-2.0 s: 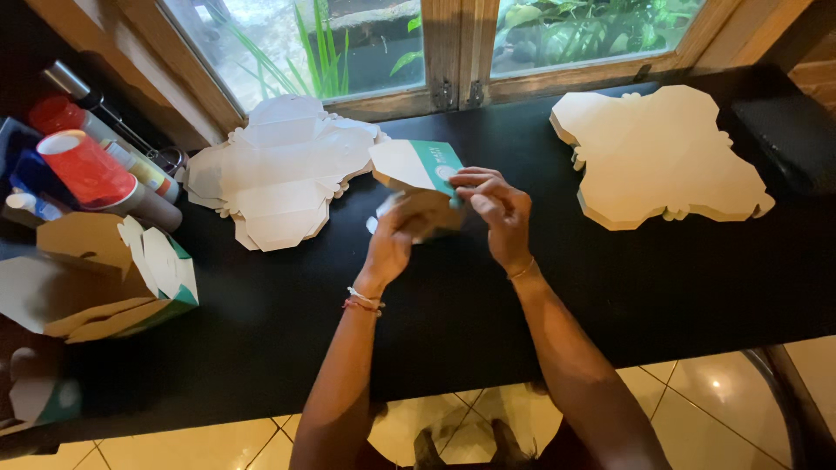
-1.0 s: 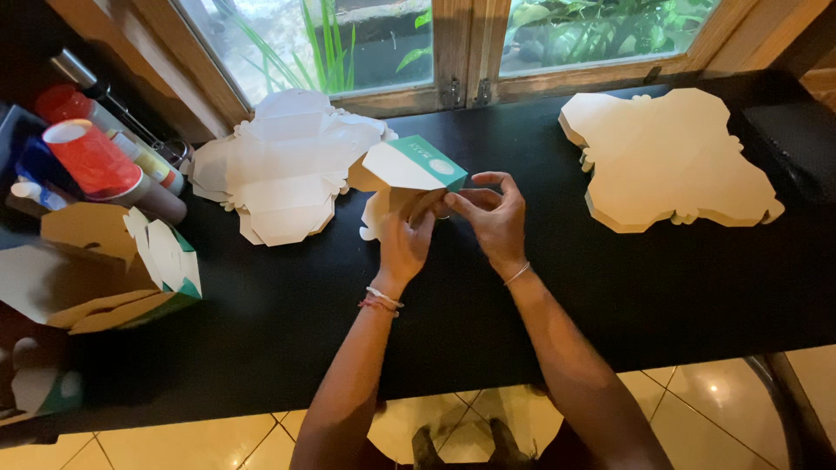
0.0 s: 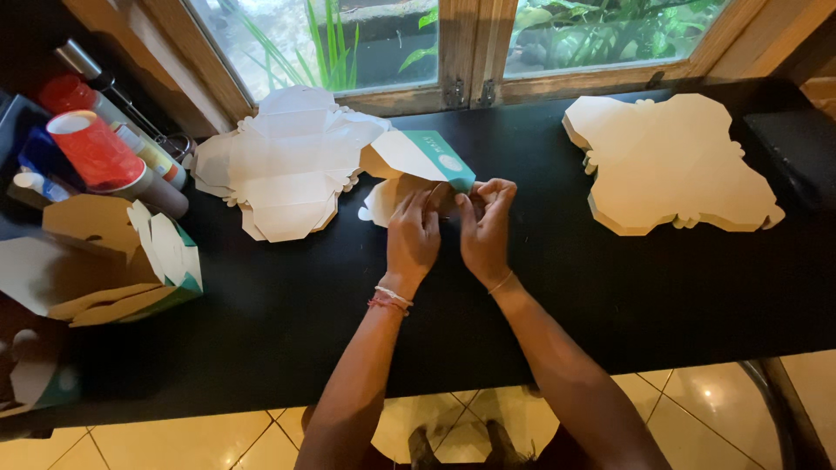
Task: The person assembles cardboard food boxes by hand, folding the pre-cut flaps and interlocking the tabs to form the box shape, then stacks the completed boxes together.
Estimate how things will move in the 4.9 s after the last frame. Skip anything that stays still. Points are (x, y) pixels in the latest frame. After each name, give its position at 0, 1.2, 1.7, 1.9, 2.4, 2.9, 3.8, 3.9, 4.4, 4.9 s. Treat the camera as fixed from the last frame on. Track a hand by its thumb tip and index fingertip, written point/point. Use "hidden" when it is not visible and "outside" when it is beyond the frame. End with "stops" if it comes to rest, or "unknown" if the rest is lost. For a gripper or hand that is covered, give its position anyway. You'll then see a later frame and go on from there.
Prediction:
white and teal cardboard food box: (415, 172) (417, 179) (403, 189) (402, 188) (403, 182) (415, 165) (487, 154) (454, 167) (456, 168) outside
left hand: (427, 204)/(436, 192) (446, 200)/(442, 211) (441, 216)/(439, 188) (436, 222)/(434, 186) (442, 213)/(437, 173) (438, 206)/(447, 206) (472, 241)/(387, 152) (469, 239)/(380, 155) (439, 224)/(354, 170) (96, 246)/outside
right hand: (464, 194)/(483, 192) (463, 197)/(461, 191) (459, 194)/(455, 187) (460, 201)/(451, 193) (450, 206)/(445, 187) (495, 179)/(500, 166) (526, 171)/(476, 166) (519, 171)/(477, 176) (501, 174)/(458, 185) (463, 200)/(443, 189)

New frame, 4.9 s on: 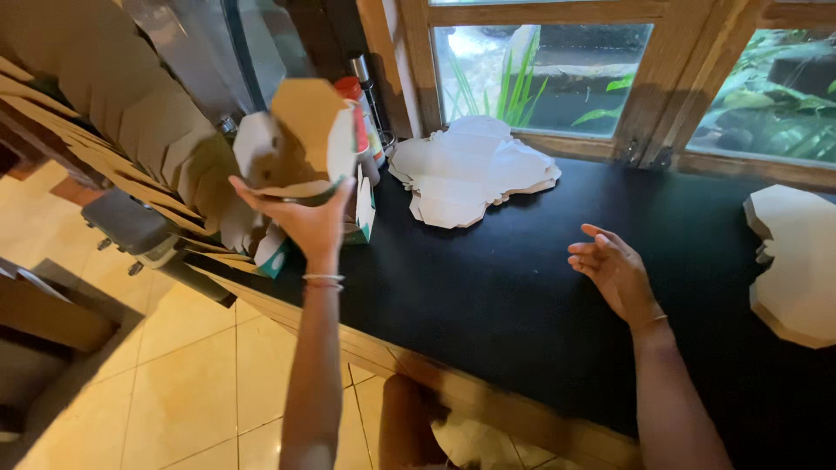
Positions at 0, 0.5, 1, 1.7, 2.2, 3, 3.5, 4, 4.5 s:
white and teal cardboard food box: (298, 146) (314, 173) (322, 168) (329, 171) stops
white and teal cardboard box blank: (470, 168) (470, 168) (470, 168) (470, 168) (470, 168) (472, 169) (596, 154) (629, 181) (605, 143)
left hand: (347, 176)/(234, 178) (358, 198)/(263, 197) (354, 188)/(273, 176) (365, 193)/(281, 185) (425, 194)/(418, 186) (516, 195)/(498, 193) (547, 201)/(560, 196) (577, 219)/(582, 212) (585, 201)/(591, 211)
right hand: (602, 240)/(586, 226) (599, 246)/(586, 236) (598, 244)/(586, 235) (596, 244)/(584, 235) (590, 241)/(588, 233) (598, 233)/(598, 227) (610, 230)/(615, 212) (626, 243)/(640, 206) (592, 226)/(619, 209)

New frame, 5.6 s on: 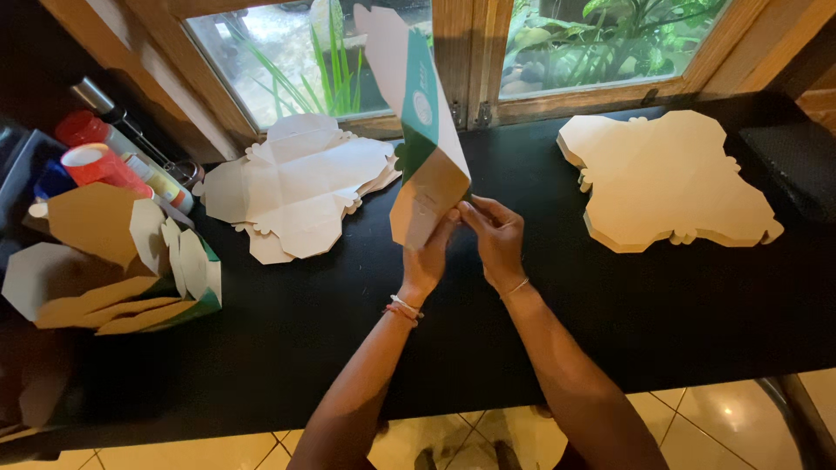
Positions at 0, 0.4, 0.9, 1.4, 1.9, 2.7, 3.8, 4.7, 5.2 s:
white and teal cardboard box blank: (426, 144) (433, 156) (444, 137) (410, 170) (418, 200) (409, 172) (417, 171) (419, 175) (428, 162)
left hand: (455, 211)/(456, 206) (471, 208)/(451, 194) (439, 210)/(430, 197) (470, 236)/(470, 228) (488, 249)/(465, 210) (464, 242)/(453, 195) (478, 236)/(459, 246) (440, 212)/(435, 189) (431, 206)/(426, 198)
right hand: (460, 205)/(467, 196) (462, 205)/(468, 196) (480, 193)/(487, 186) (477, 201)/(479, 193) (485, 206)/(477, 190) (468, 206)/(477, 183) (477, 197)/(484, 191) (465, 212)/(461, 194) (451, 215)/(460, 201)

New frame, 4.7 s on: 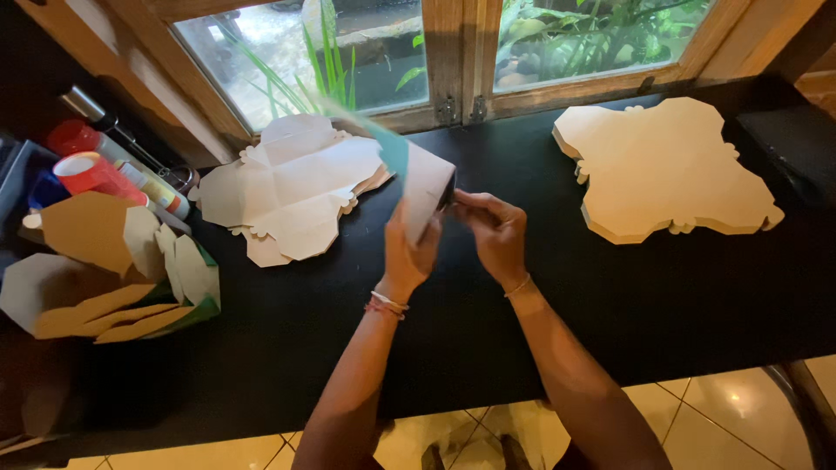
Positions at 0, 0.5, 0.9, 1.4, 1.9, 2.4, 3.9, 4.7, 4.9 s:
white and teal cardboard box blank: (411, 172) (419, 159) (437, 160) (433, 160) (434, 156) (441, 138) (410, 148) (419, 154) (420, 155)
left hand: (433, 210)/(428, 186) (423, 203)/(419, 196) (436, 212)/(430, 223) (434, 209)/(432, 209) (431, 207)/(438, 194) (471, 242)/(470, 187) (450, 217)/(456, 198) (452, 204)/(446, 211) (451, 203)/(437, 204)
right hand: (459, 209)/(454, 191) (444, 212)/(453, 198) (453, 211)/(466, 212) (448, 213)/(460, 211) (445, 214)/(472, 190) (459, 202)/(480, 162) (455, 199)/(468, 182) (446, 207)/(457, 200) (449, 209)/(460, 203)

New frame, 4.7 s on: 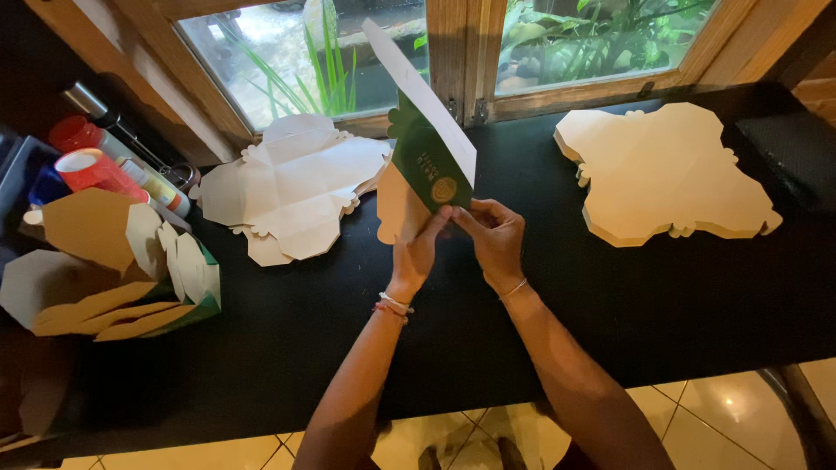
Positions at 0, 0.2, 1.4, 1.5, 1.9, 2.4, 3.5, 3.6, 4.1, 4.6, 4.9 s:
white and teal cardboard box blank: (425, 154) (425, 155) (437, 219) (450, 230) (439, 221) (405, 169) (422, 171) (424, 171) (424, 177) stops
left hand: (457, 204)/(450, 211) (455, 203)/(441, 204) (495, 282)/(470, 215) (498, 281)/(481, 215) (479, 270)/(481, 224) (439, 237)/(447, 216) (447, 217)/(445, 197) (450, 218)/(448, 201) (447, 210)/(446, 215) (450, 211)/(447, 207) (454, 211)/(447, 209)
right hand: (450, 207)/(461, 201) (453, 210)/(464, 204) (480, 202)/(480, 192) (479, 202)/(475, 191) (475, 210)/(466, 191) (478, 201)/(474, 188) (475, 201)/(485, 182) (469, 203)/(482, 183) (453, 207)/(470, 189) (459, 206)/(464, 197) (462, 206)/(465, 194)

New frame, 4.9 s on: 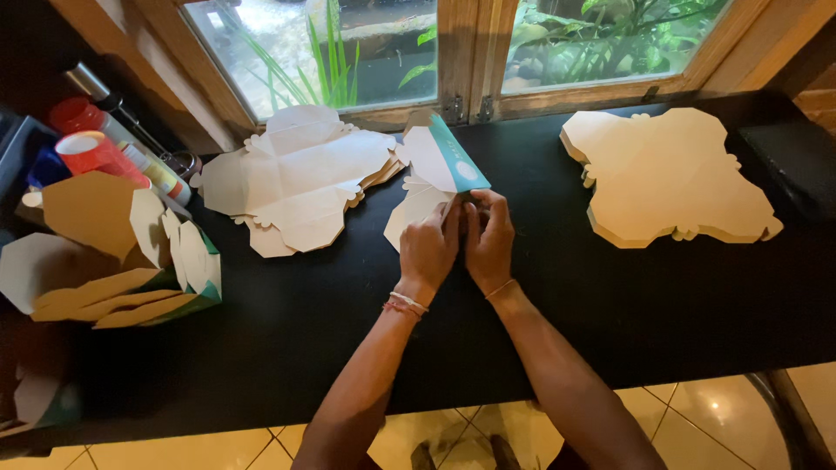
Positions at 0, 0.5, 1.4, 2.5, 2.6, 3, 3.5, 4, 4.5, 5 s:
white and teal cardboard box blank: (435, 174) (435, 174) (437, 174) (434, 172) (427, 169) (470, 159) (469, 166) (412, 161) (437, 160) (442, 157)
left hand: (463, 208)/(455, 206) (461, 209)/(454, 208) (459, 206)/(454, 207) (472, 219)/(471, 189) (472, 217)/(472, 197) (498, 252)/(501, 236) (493, 251)/(493, 249) (438, 193)/(421, 179) (434, 203)/(427, 191) (449, 197)/(450, 192)
right hand: (471, 203)/(474, 191) (474, 204)/(477, 192) (473, 199)/(476, 195) (477, 205)/(472, 192) (484, 202)/(475, 194) (530, 174)/(496, 184) (521, 178)/(505, 181) (470, 204)/(517, 170) (459, 206)/(491, 180) (462, 202)/(483, 179)

